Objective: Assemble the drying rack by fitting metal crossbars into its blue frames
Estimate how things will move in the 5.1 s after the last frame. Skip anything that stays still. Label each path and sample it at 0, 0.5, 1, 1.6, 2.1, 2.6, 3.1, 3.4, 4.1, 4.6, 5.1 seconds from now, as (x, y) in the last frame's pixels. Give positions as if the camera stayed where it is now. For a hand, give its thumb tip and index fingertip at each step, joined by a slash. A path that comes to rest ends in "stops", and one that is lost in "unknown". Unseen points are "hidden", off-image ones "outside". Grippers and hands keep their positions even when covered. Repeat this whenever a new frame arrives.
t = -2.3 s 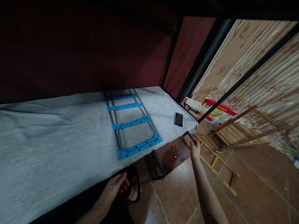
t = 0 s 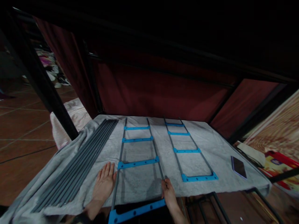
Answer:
blue and gray rack side frame: (138, 154) (137, 151) (138, 151) (135, 150) (136, 150) (136, 150) (135, 151) stops
gray metal rod: hidden hidden hidden hidden hidden hidden hidden hidden hidden (92, 161) (119, 152)
left hand: (114, 175)/(113, 165) (111, 174)/(112, 171) (117, 177)/(116, 172) (114, 175)/(113, 170) (119, 170)/(118, 162) (114, 187)/(113, 176) (111, 202)/(114, 187) (118, 169)/(117, 161) (112, 162)/(114, 160) (95, 165)/(95, 163) (119, 170)/(119, 172)
right hand: (162, 178)/(162, 184) (158, 174)/(157, 179) unknown

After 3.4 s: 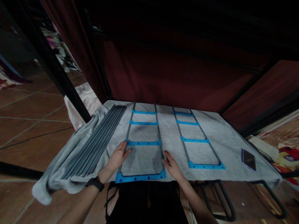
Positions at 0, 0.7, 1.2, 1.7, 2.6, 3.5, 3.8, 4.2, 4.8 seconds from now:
gray metal rod: hidden hidden (104, 142) (129, 137) (207, 140) (202, 87) (192, 83) (183, 78) (177, 78)
left hand: (128, 151)/(127, 144) (123, 145)/(124, 143) (108, 146)/(107, 144) (129, 152)/(129, 154) (125, 150)/(123, 146) (126, 147)/(125, 141) (125, 148)/(125, 142) (125, 148)/(125, 142) (124, 151)/(127, 143)
right hand: (163, 161)/(162, 153) (158, 152)/(157, 145) (158, 152)/(157, 145) (156, 149)/(155, 144) (195, 143)/(195, 152) (168, 106)/(168, 114) (163, 106)/(164, 113) (159, 106)/(162, 112) (156, 105)/(160, 111)

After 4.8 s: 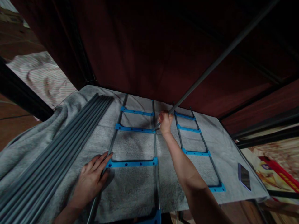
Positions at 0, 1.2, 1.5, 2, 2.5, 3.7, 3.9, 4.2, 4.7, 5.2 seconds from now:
gray metal rod: (206, 74) (189, 75) (184, 77) (195, 67) (197, 66) (199, 83) (199, 86) (180, 83) (186, 75) (186, 75)
left hand: (106, 169)/(112, 156) (105, 169)/(110, 155) (105, 170)/(110, 154) (106, 168)/(111, 154) (106, 167)/(109, 154) (98, 167)/(105, 153) (89, 167)/(100, 153) (88, 171)/(99, 157) (71, 173)/(80, 161) (76, 160)/(78, 155)
right hand: (162, 110)/(165, 118) (157, 106)/(161, 115) (157, 105)/(162, 113) (157, 106)/(161, 114) (159, 107)/(159, 114) unknown

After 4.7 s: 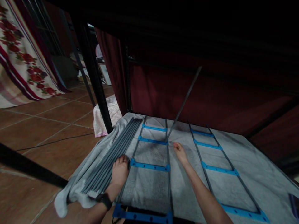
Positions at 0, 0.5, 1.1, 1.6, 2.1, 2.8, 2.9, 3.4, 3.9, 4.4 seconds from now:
gray metal rod: hidden (123, 153) (123, 160) (159, 165) (218, 175) (218, 116) (215, 111) (203, 104) (194, 99) (190, 96)
left hand: (123, 164)/(126, 158) (125, 156)/(125, 154) (129, 158)/(127, 160) (144, 204)/(139, 207) (150, 171)/(150, 171) (136, 157)/(136, 153) stops
right hand: (173, 146)/(173, 144) (189, 180)/(185, 175) (190, 179)/(185, 175) (178, 187)/(175, 181) (204, 174)/(199, 179) (192, 128)/(194, 136) (187, 128)/(190, 136) unknown

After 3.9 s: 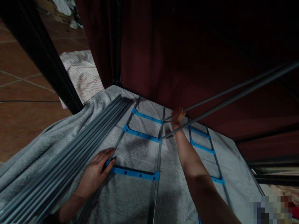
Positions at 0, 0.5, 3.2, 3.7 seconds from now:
gray metal rod: (223, 93) (219, 87) hidden (223, 77)

